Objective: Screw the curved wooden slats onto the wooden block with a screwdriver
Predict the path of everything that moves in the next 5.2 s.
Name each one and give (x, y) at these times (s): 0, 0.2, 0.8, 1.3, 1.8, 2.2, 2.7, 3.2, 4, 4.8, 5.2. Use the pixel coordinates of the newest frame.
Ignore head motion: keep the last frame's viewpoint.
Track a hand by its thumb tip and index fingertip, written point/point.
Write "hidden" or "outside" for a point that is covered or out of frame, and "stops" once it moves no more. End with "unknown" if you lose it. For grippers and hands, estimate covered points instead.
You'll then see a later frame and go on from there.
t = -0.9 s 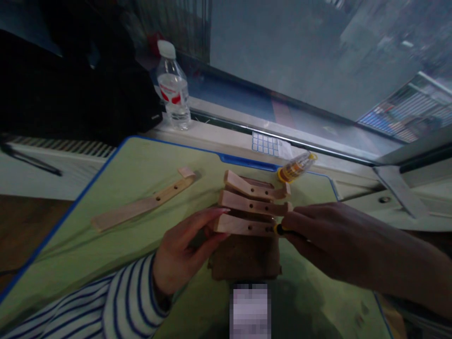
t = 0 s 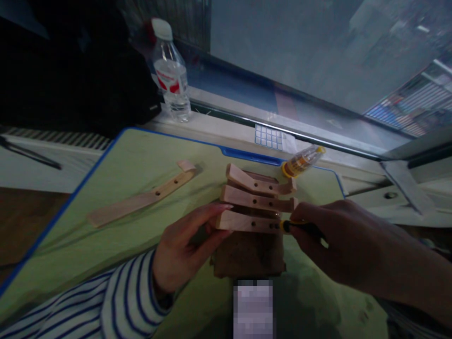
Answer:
right hand: (297, 232)/(297, 237) (296, 227)/(294, 231) (305, 234)/(286, 220) (302, 239)/(287, 234) (301, 232)/(291, 231) (298, 230)/(293, 230) (307, 236)/(293, 226) (305, 237)/(290, 238) (297, 230)/(291, 226) (305, 237)/(293, 240) (304, 235)/(301, 241)

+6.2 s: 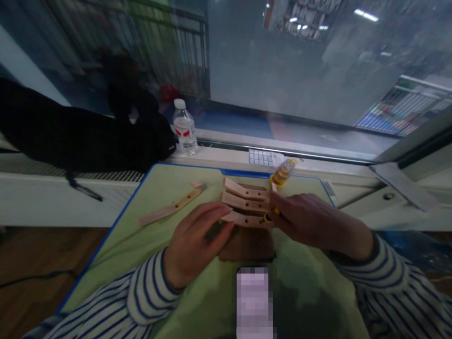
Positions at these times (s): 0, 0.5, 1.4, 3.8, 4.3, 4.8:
yellow and black screwdriver: (270, 216) (276, 206) (276, 207) (271, 215) (274, 214) (273, 218)
left hand: (232, 225)/(235, 212) (267, 218)/(272, 217) (274, 221)/(270, 216) unknown
right hand: (274, 215)/(271, 207) (272, 213)/(269, 203) (276, 217)/(263, 201) (275, 223)/(270, 201) (280, 225)/(275, 202) (279, 228)/(273, 207)

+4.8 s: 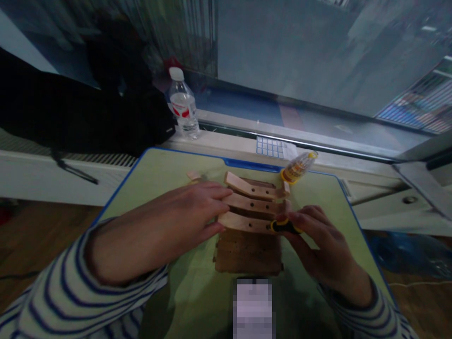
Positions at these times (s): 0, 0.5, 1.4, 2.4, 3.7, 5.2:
left hand: (230, 222)/(239, 219) (230, 220)/(242, 216) (233, 220)/(249, 216) (231, 222)/(243, 218) (232, 219)/(251, 214) (227, 220)/(238, 212)

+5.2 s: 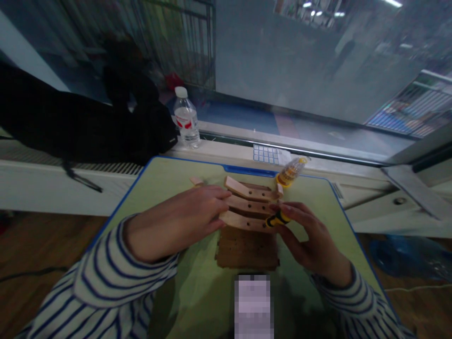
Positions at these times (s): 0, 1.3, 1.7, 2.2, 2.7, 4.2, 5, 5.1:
left hand: (227, 221)/(237, 213) (228, 220)/(237, 215) (227, 219)/(237, 211) (227, 221)/(235, 217) (229, 221)/(237, 217) (215, 238)/(224, 220) (240, 197)/(243, 182) (242, 199)/(243, 181)
right hand: (282, 232)/(280, 211) (275, 229)/(276, 214) (276, 231)/(277, 214) (279, 230)/(280, 216) (277, 229)/(282, 213) (274, 223)/(278, 206) (277, 230)/(277, 212) (277, 232)/(277, 215)

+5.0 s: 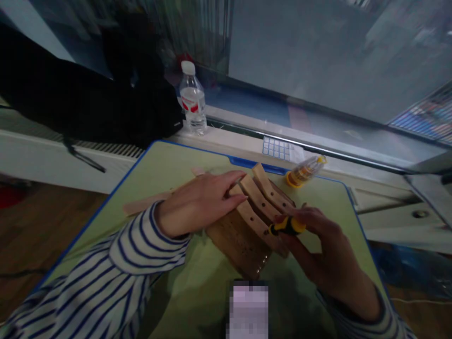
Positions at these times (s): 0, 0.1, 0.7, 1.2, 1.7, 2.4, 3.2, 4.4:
left hand: (245, 195)/(250, 178) (247, 197)/(249, 176) (247, 200)/(247, 174) (289, 246)/(291, 228) (287, 239)/(293, 228) (290, 240)/(294, 229) (285, 232)/(291, 239) (243, 193)/(236, 192)
right hand: (284, 237)/(288, 219) (284, 239)/(288, 222) (286, 234)/(288, 220) (303, 246)/(295, 223) (297, 245)/(288, 223) (292, 237)/(291, 220) (290, 240)/(289, 223) (298, 239)/(290, 216)

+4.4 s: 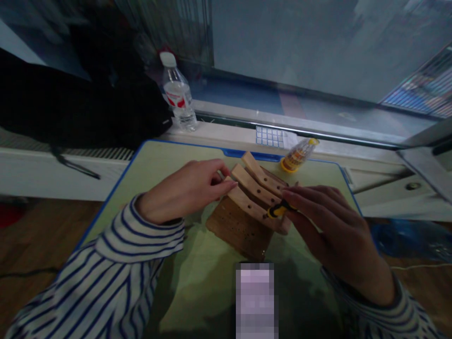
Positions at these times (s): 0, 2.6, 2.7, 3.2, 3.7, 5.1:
yellow and black screwdriver: (280, 208) hidden (285, 206) (283, 204) (284, 205) (288, 198)
wooden block with curved slats: (249, 209) (251, 219) (251, 219) (250, 215) (257, 221) (255, 215)
left hand: (238, 182)/(231, 182) (236, 227)/(233, 212) (237, 225)/(235, 212) (239, 219)/(235, 208) (242, 208)/(240, 192) (288, 209)/(279, 206)

